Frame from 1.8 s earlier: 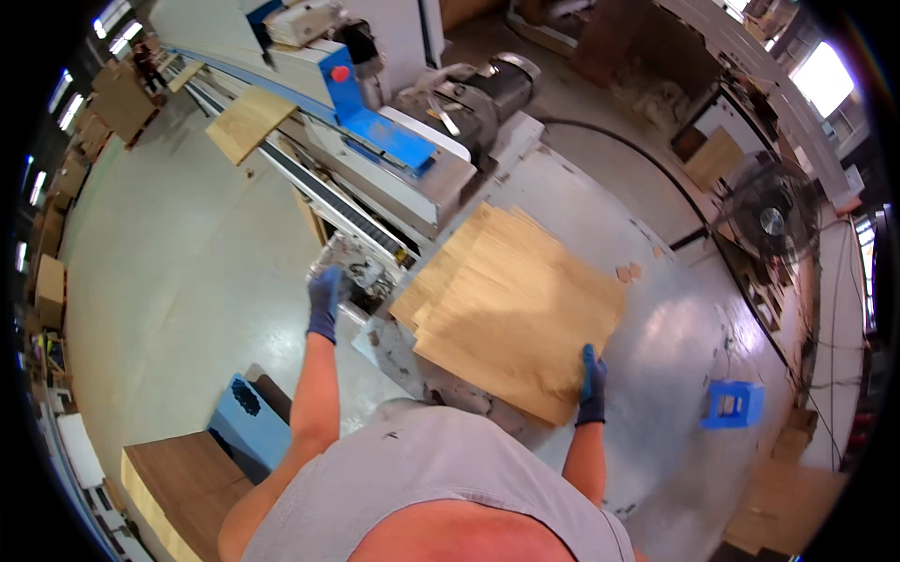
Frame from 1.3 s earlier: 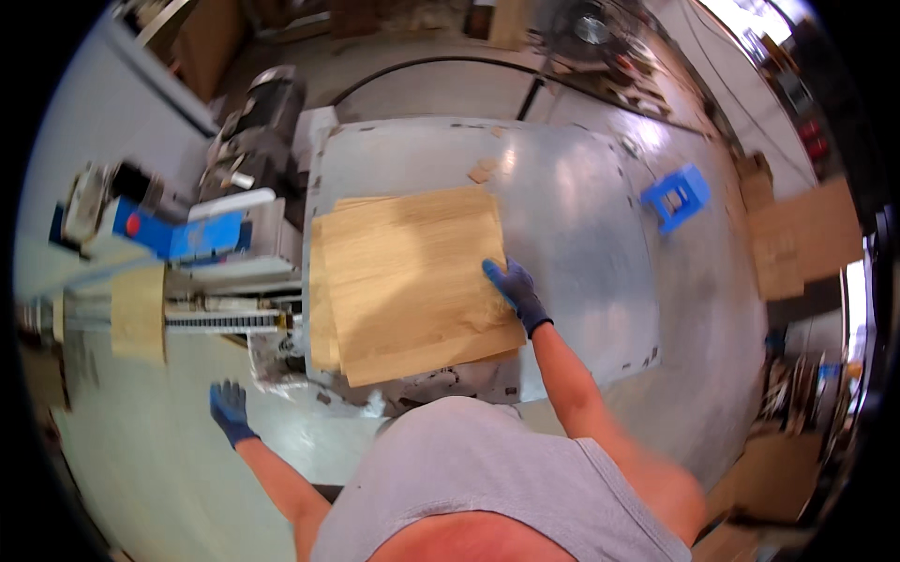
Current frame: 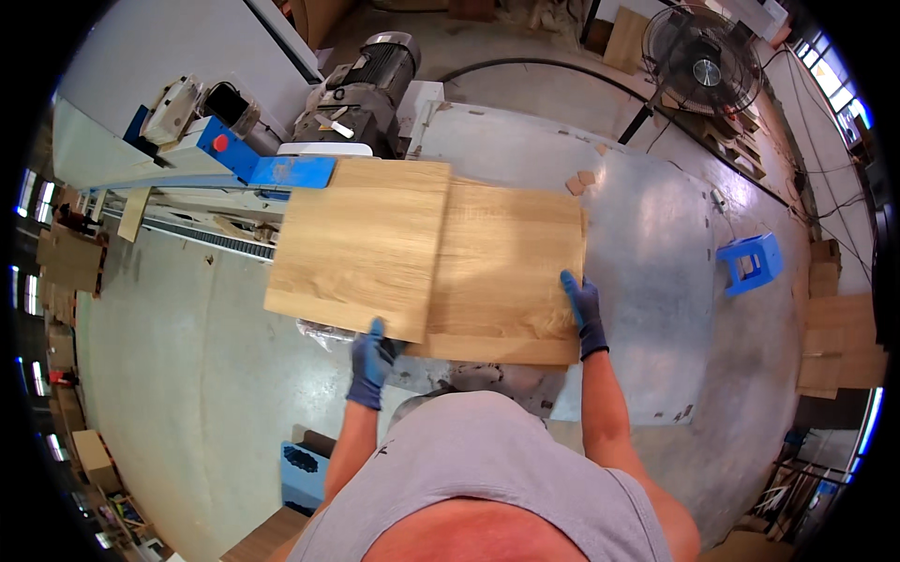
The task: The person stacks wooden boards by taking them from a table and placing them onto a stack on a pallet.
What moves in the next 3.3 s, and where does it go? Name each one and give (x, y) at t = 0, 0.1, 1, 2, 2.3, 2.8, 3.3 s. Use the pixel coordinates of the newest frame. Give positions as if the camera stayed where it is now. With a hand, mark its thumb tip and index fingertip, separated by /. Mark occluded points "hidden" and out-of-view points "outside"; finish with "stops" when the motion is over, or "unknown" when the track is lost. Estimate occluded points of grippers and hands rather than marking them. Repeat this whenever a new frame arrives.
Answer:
stack of light wooden boards: (499, 274) (534, 276) (474, 264) (511, 374) (511, 397) stops
light wooden board: (361, 246) (379, 266) hidden hidden hidden hidden hidden
left hand: (375, 325)/(382, 325) (433, 364)/(436, 373) (409, 266)/(386, 250) (463, 434)/(447, 425) (465, 459)/(456, 454) (469, 462)/(459, 447) (441, 463)/(428, 444)
right hand: (562, 272)/(563, 270) (562, 272)/(562, 270) (554, 268)/(549, 266) (561, 328)/(554, 322) (564, 358)/(555, 343) (553, 329)/(537, 317) (585, 331)/(560, 307)

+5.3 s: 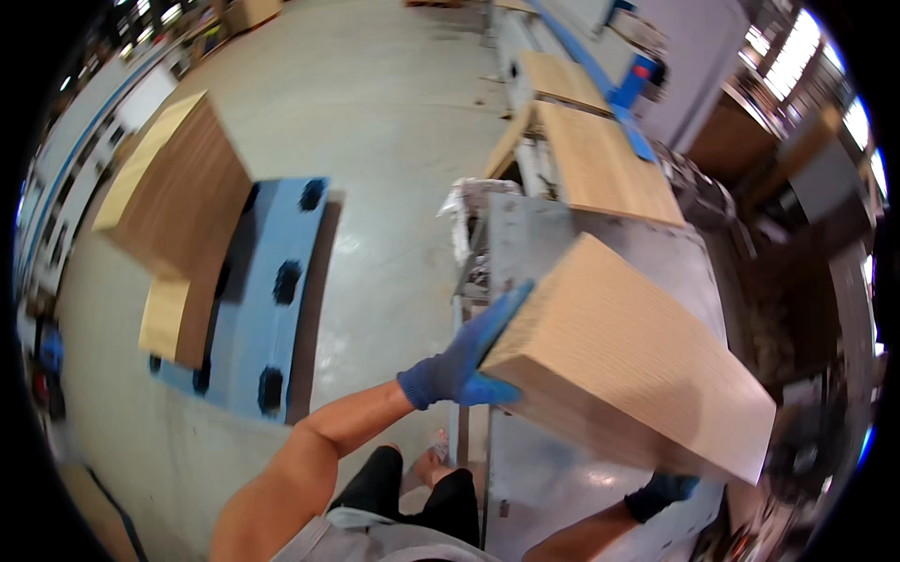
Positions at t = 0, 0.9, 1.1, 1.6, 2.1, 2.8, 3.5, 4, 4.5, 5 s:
stack of light wooden boards: (633, 365) (192, 482) (153, 452) (116, 377) (134, 337) (169, 334) (166, 316) (162, 312) (164, 315) (159, 309)
left hand: (514, 397)/(519, 299) (151, 463)/(164, 459) (123, 442)/(136, 441) (97, 371)/(109, 376) (122, 319)/(130, 324) (134, 346)/(144, 351) (135, 334)/(143, 338) (136, 311)/(143, 312) (135, 301)/(143, 305) (135, 292)/(144, 297)
right hand: (690, 464)/(701, 443) (241, 453)/(247, 446) (178, 413)/(186, 410) (130, 344)/(139, 347) (154, 323)/(164, 325) (186, 380)/(184, 380) (184, 357)/(182, 360) (168, 312)/(180, 321) (168, 313)/(183, 321) (169, 299)/(184, 309)

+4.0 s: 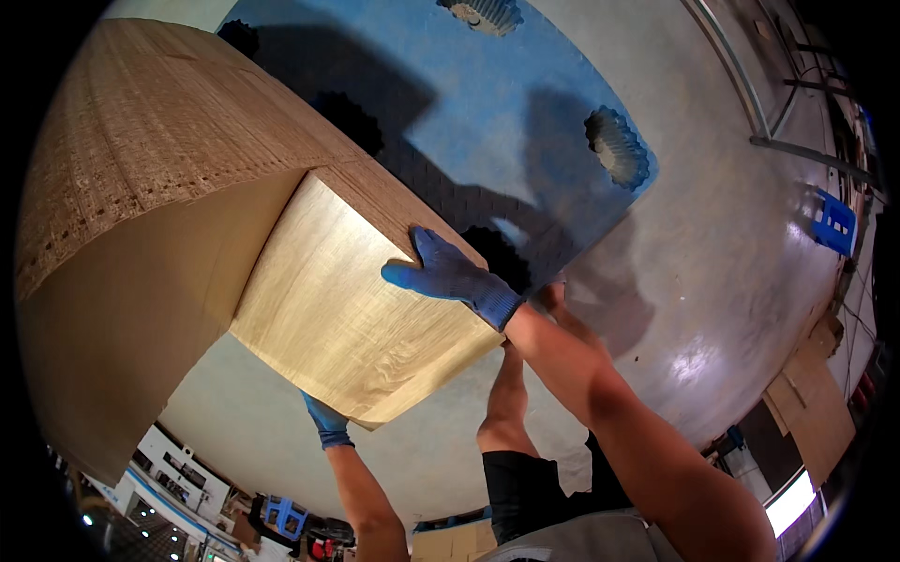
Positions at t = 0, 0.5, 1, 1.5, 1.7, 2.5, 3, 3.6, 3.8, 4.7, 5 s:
left hand: (310, 381)/(315, 363) (292, 377)/(302, 357) (275, 370)/(287, 349) (283, 377)/(295, 356) (321, 393)/(330, 376) unknown
right hand: (389, 270)/(412, 249) (389, 272)/(415, 242) (355, 255)/(387, 227) (375, 231)/(389, 231) (420, 223)/(425, 233) (445, 244)/(442, 238) (438, 238)/(434, 240) (368, 132)/(372, 144) (345, 155)/(354, 163) (638, 280)/(637, 288) (689, 348)/(684, 353)

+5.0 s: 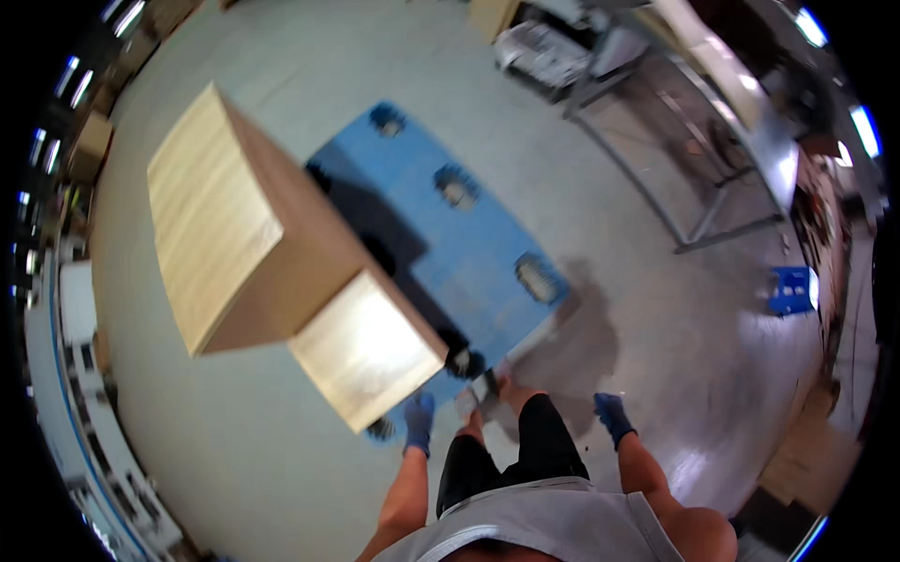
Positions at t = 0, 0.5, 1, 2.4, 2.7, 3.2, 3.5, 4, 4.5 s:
second stack of light wooden boards: hidden (739, 84) (739, 84) (750, 81) (731, 63) (695, 38) (694, 30) (699, 34) (692, 22)
left hand: (426, 393)/(419, 390) (449, 355)/(453, 363) (568, 294)/(562, 293) (715, 98)/(718, 111) (709, 86)/(713, 105) (657, 36)/(657, 47) (636, 9)/(637, 17) (645, 8)/(644, 14) outside
right hand: (594, 398)/(592, 404) (650, 371)/(646, 376) (714, 258)/(711, 262) (761, 154)/(770, 163) (748, 123)/(757, 129) (718, 84)/(726, 92) (712, 78)/(712, 83) (710, 71)/(703, 74) (712, 70)/(708, 73)

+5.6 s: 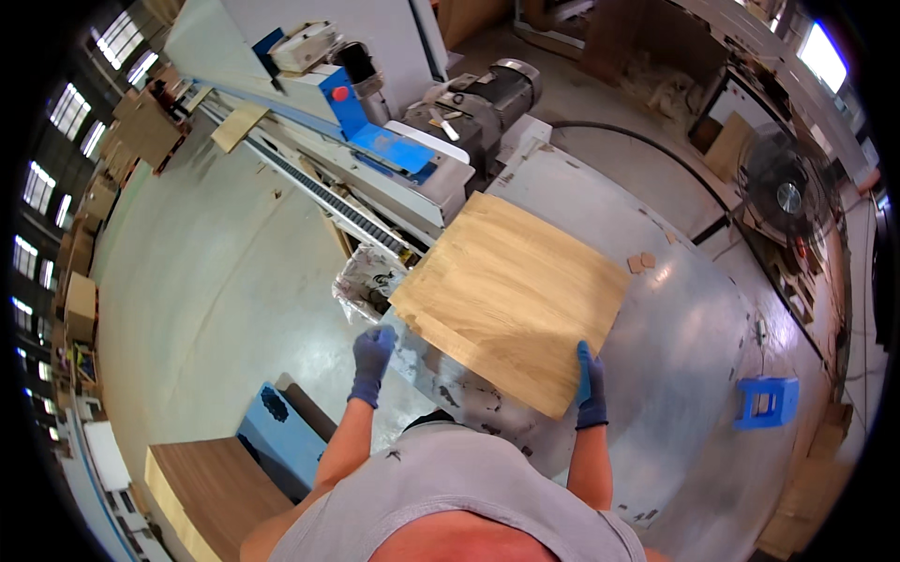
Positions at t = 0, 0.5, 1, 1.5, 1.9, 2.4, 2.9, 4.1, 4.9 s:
second stack of light wooden boards: (512, 302) (515, 301) (516, 302) (517, 301) (518, 299) (515, 303) (523, 313) (527, 301) (532, 389)
light wooden board: (239, 125) (239, 125) (239, 125) (239, 125) (308, 145) (428, 184) (547, 294) hidden hidden
left hand: (393, 330)/(394, 331) (340, 263)/(346, 264) (292, 238)/(298, 240) (287, 221)/(292, 225) (307, 217)/(317, 214) (351, 260)/(359, 258) (456, 364)/(461, 366) (467, 261)/(443, 262) (469, 416)/(439, 413)
right hand: (586, 343)/(576, 340) (588, 344)/(582, 341) (593, 347)/(588, 342) (592, 348)/(586, 343) (591, 348)/(584, 345) (580, 343)/(575, 342) (577, 344)/(569, 341) (610, 336)/(598, 336) (614, 367)/(605, 366)

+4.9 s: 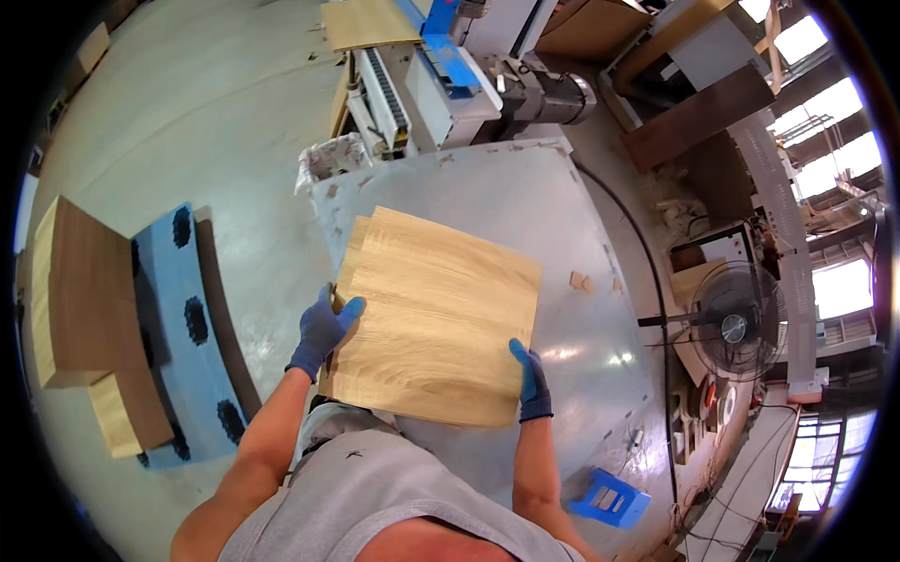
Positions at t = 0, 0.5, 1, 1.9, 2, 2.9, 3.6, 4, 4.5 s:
second stack of light wooden boards: (433, 318) (402, 371) (389, 371) (480, 418) (478, 420) (470, 410) (476, 430) (480, 415) (394, 462)
left hand: (362, 304)/(334, 290) (304, 363)/(297, 340) (292, 316)/(314, 320) (354, 357)/(350, 336) (352, 359)/(349, 338) (351, 350)/(352, 337) (356, 375)/(360, 368) (363, 368)/(368, 362) (287, 469)/(298, 469)
right hand: (517, 345)/(507, 344) (480, 400)/(474, 388) (508, 352)/(483, 349) (588, 468)/(584, 444) (588, 468)/(584, 443) (562, 479)/(561, 459) (565, 487)/(564, 466) (575, 471)/(572, 450) (535, 475)/(527, 455)

